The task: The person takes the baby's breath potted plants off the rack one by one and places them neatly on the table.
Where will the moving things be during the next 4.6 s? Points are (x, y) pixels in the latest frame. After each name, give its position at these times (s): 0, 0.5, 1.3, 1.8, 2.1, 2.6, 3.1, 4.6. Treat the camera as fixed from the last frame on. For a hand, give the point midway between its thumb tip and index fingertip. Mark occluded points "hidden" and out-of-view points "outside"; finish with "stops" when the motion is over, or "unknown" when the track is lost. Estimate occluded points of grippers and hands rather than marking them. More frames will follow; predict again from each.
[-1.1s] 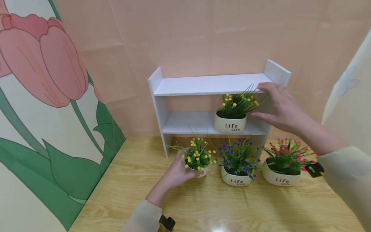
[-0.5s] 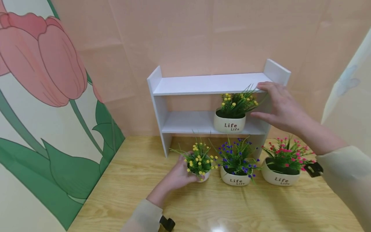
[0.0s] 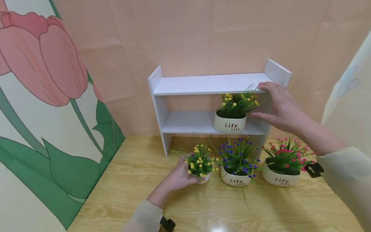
left hand: (210, 172) (205, 167) (194, 155) (199, 142) (209, 133) (219, 117) (226, 112) (234, 113)

